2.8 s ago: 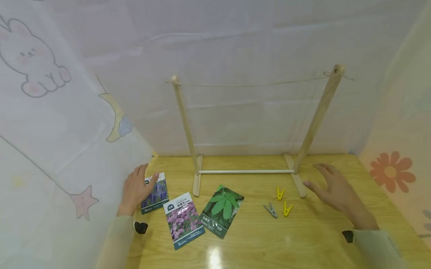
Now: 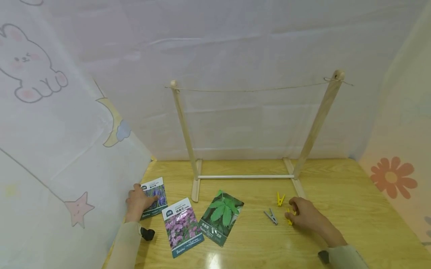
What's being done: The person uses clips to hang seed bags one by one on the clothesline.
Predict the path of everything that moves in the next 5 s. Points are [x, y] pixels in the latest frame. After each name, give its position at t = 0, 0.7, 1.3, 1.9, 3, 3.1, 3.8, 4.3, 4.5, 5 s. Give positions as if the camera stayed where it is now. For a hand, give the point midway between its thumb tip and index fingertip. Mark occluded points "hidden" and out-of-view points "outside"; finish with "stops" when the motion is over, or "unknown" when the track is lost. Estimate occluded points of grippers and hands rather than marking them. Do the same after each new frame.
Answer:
lavender seed packet: [154, 197] [153, 198] [153, 198] [153, 194] [152, 187] [153, 187] [156, 183] [161, 181] [162, 180] [169, 179]
yellow clothespin: [291, 217] [294, 214] [294, 213] [291, 214] [289, 204] [288, 203] [286, 197] [283, 192] [280, 190] [276, 186]
left hand: [151, 193] [147, 195] [141, 193] [140, 188] [140, 179] [142, 178] [145, 174] [149, 171] [152, 170] [159, 169]
right hand: [292, 211] [295, 215] [296, 216] [293, 211] [290, 200] [289, 199] [288, 193] [284, 187] [282, 185] [278, 181]

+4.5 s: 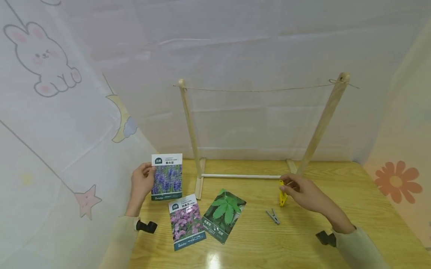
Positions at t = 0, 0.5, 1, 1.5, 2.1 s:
lavender seed packet: [167, 176] [174, 176] [180, 173] [185, 167] [188, 162]
yellow clothespin: [282, 189] [278, 185] [272, 181] [270, 173] [269, 161]
left hand: [157, 166] [164, 165] [170, 163] [175, 158] [178, 153]
right hand: [284, 185] [280, 181] [276, 177] [273, 170] [272, 159]

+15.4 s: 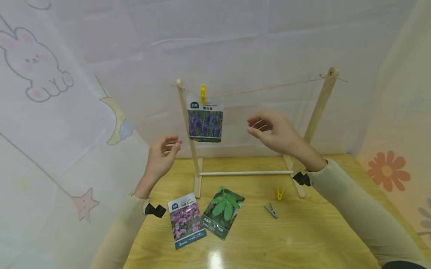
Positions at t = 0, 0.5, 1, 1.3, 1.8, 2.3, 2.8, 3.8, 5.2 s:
left hand: [183, 141] [181, 147] [179, 155] [179, 156] [178, 164] [177, 170] [178, 176] [180, 183] [185, 200]
right hand: [252, 128] [263, 137] [266, 149] [267, 152] [272, 159] [274, 167] [276, 175] [275, 186] [272, 203]

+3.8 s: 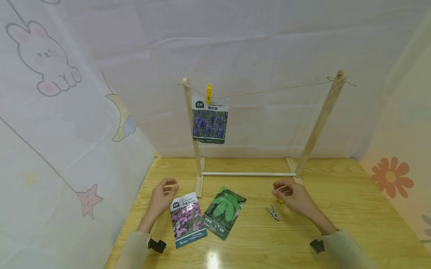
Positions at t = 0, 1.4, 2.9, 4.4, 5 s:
gray-blue clothespin: [273, 213] [272, 212] [271, 210] [278, 204] [279, 205]
left hand: [181, 184] [186, 201] [186, 201] [185, 198] [186, 194]
right hand: [278, 190] [274, 208] [274, 212] [281, 205] [281, 204]

